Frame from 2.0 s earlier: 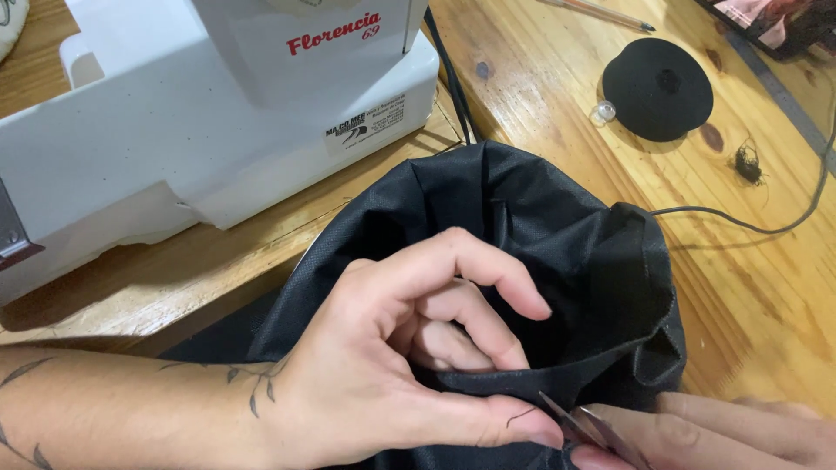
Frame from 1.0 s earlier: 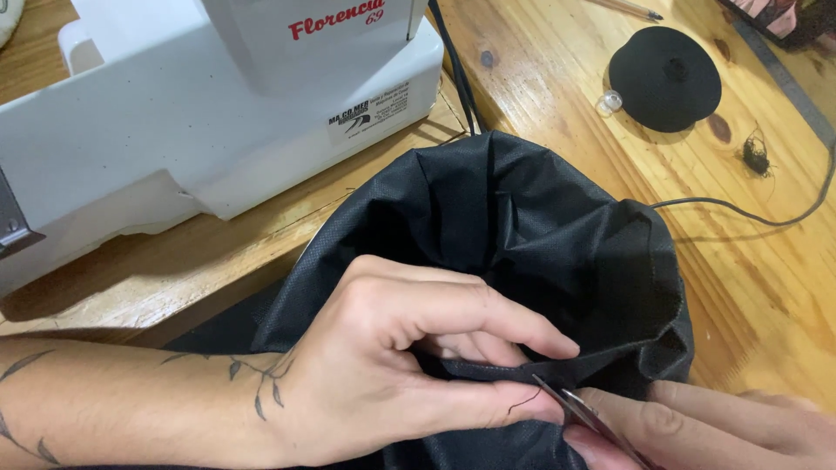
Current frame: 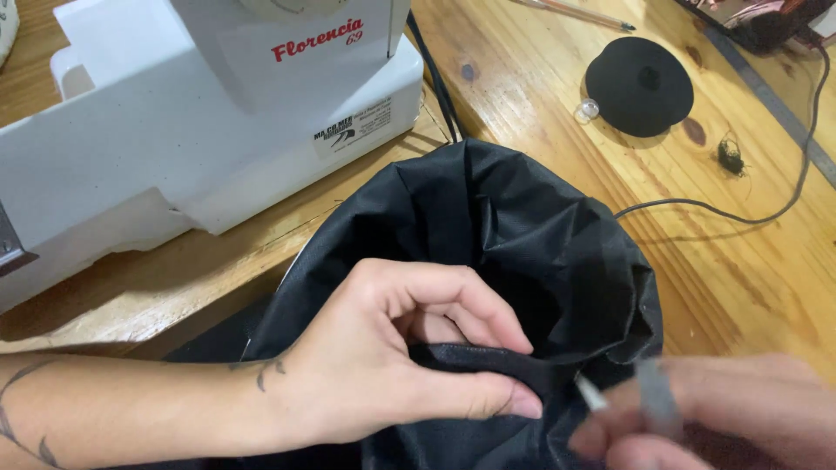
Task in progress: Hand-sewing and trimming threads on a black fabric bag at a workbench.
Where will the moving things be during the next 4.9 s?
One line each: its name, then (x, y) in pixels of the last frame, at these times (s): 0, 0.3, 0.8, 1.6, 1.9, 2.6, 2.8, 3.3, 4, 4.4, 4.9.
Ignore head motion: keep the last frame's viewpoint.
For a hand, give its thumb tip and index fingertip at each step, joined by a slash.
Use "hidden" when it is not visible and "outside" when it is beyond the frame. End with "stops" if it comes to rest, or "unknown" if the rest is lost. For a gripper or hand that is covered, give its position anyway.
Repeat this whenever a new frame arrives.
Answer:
black fabric bag: (477, 287) (483, 291) (481, 295) (513, 321) (497, 297) (489, 319) (472, 328) (460, 317) (464, 298) (467, 305) (460, 302)
metal scissors: (634, 398) (716, 404) (726, 388) outside (804, 140) (835, 419) (720, 465) outside (581, 431) (581, 427) (573, 400)
left hand: (530, 413)/(521, 359) (536, 432)/(532, 384) (541, 427)/(536, 383) (545, 428)/(474, 370) (544, 427)/(522, 409) (553, 457)/(568, 384) outside/(566, 412) (477, 445)/(507, 415) (470, 423)/(510, 403) (476, 416)/(520, 399) (476, 426)/(515, 412)
right hand: (653, 414)/(614, 432) (665, 408)/(635, 388) (561, 414)/(525, 405) (785, 146)/(785, 158) (760, 159)/(804, 192) (668, 381)/(698, 398) (602, 461)/(576, 388) outside (607, 421)/(632, 403) (623, 398)/(616, 400) (554, 424)/(549, 446)

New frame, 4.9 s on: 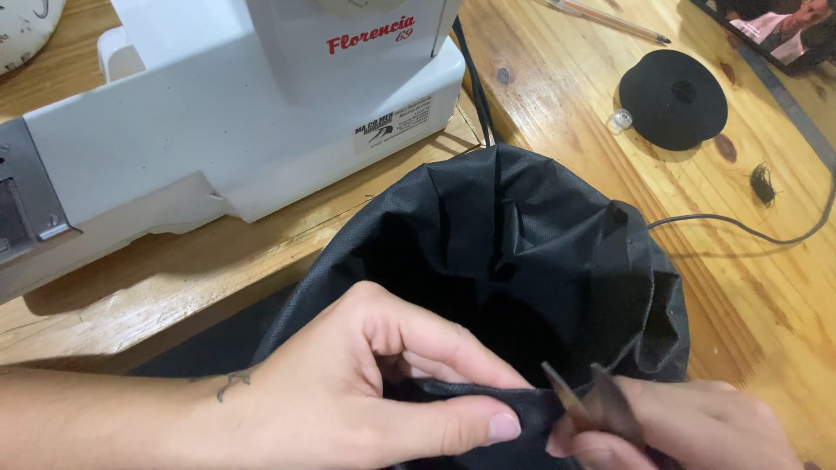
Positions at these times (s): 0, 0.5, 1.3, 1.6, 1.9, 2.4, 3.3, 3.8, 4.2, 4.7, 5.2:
metal scissors: (594, 407) (586, 418) (587, 409) (577, 412) (575, 408) (583, 409) (583, 430) (579, 429) (577, 423) (579, 432) (581, 437)
left hand: (513, 425)/(550, 414) (501, 407)/(538, 340) (513, 414)/(549, 359) (511, 415)/(550, 356) (512, 415)/(555, 360) (512, 425)/(546, 311) (516, 436)/(563, 318) (520, 445)/(553, 389) (521, 435)/(559, 389) (504, 394)/(552, 389) (508, 401)/(549, 397)
right hand: (575, 430)/(567, 452) (566, 434)/(565, 436) (570, 422)/(588, 445) (557, 423)/(585, 437) (560, 425)/(575, 429) (589, 446)/outside (583, 456)/(588, 456) (577, 458)/(572, 449) (582, 440)/(581, 468) (565, 436)/outside (567, 434)/outside

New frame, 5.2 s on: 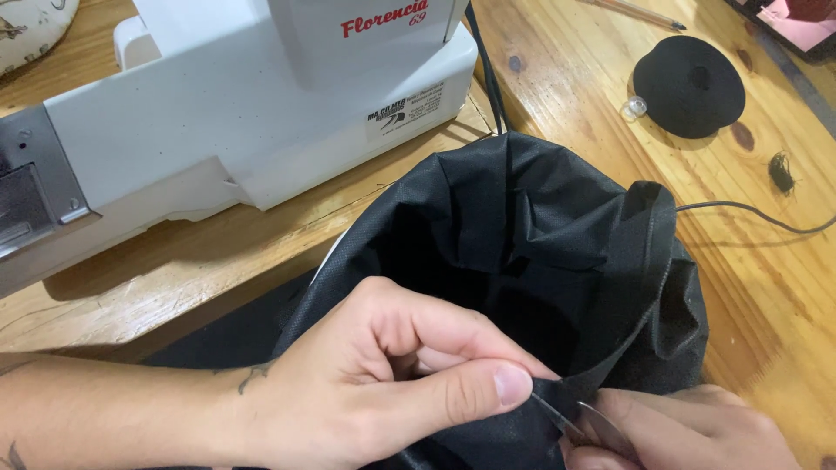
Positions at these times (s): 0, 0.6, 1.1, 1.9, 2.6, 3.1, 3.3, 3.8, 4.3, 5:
black fabric bag: (507, 290) (498, 296) (504, 298) (526, 335) (634, 426) (526, 360) (550, 363) (547, 340) (549, 349) (595, 380)
metal scissors: (590, 428) (636, 405) (690, 378) (751, 384) outside outside outside outside outside outside
left hand: (517, 386)/(558, 384) (512, 357)/(534, 362) (518, 375)/(546, 379) (522, 408)/(536, 407) outside outside outside (712, 419)/(750, 403) (682, 450)/(668, 421) outside
right hand: (576, 425)/(597, 469) (565, 413)/(586, 444) (664, 389)/(591, 300) (736, 402)/(713, 388) outside outside/(684, 440) outside/(762, 461) (798, 414)/(814, 426) (800, 334)/(785, 354) outside

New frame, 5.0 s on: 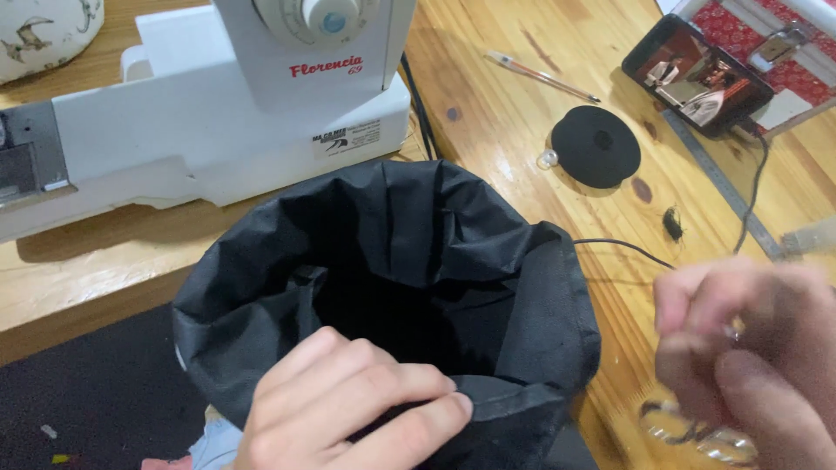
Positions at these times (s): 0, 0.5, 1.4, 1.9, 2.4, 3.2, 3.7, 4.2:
black fabric bag: (392, 307) (389, 305) (408, 307) (413, 307) (411, 306) (409, 310) (409, 310) (399, 305)
metal scissors: (716, 385) (560, 419) (522, 426) (504, 427) (498, 424) (514, 433) (507, 433) hidden
left hand: (451, 396)/(465, 405) (432, 409)/(464, 399) (439, 408)/(443, 356) (445, 408)/(446, 355) (445, 406)/(448, 363) (438, 413)/(441, 361) (438, 415)/(446, 368) (441, 407)/(445, 363)
right hand: (728, 362)/(698, 331) (532, 442)/(526, 386) (468, 436)/(432, 415) (468, 397)/(482, 419) (497, 428)/(493, 419) (499, 415)/(505, 445) (492, 407)/(478, 447) unknown

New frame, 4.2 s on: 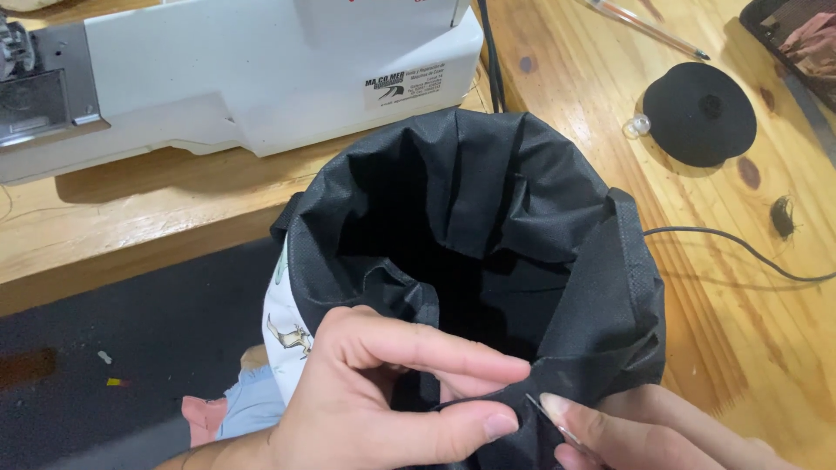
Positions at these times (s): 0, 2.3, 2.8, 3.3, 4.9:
metal scissors: hidden (567, 448) (598, 461) (581, 462) (672, 451)
left hand: (514, 420)/(521, 367) (519, 448)/(528, 352) (525, 468)/(530, 379) (522, 467)/(521, 401) (518, 432)/(462, 469)

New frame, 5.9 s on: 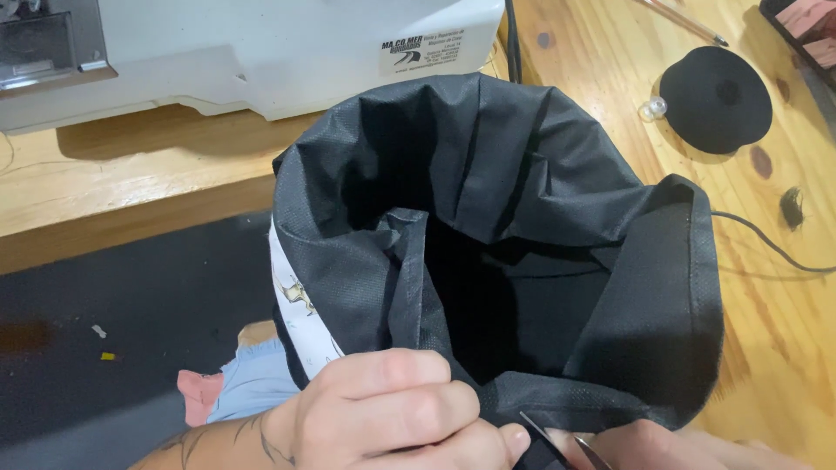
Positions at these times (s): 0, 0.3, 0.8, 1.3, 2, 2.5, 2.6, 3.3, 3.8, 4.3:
black fabric bag: (494, 274) (496, 276) (497, 278) (504, 284) (505, 286) (526, 259) (517, 247) (559, 226) (523, 254) (507, 263)
metal scissors: (566, 446) (560, 449) (581, 434) outside (779, 413) outside outside outside outside (800, 422)
left hand: (504, 434)/(517, 434) (512, 441)/(518, 440) (525, 426)/(512, 431) (528, 410)/(525, 419) (557, 413)/(550, 429) (569, 418)/(589, 427) (541, 413)/(578, 413) (662, 410)/(666, 397) (682, 410)/(658, 372) (668, 421)/(646, 401)
right hand: (798, 414)/(785, 390) (720, 428)/(699, 396) (547, 459)/outside outside/(705, 333) (666, 386)/(659, 406) outside outside (728, 391)/(741, 263) (750, 388)/(719, 412) (690, 383)/(691, 385)

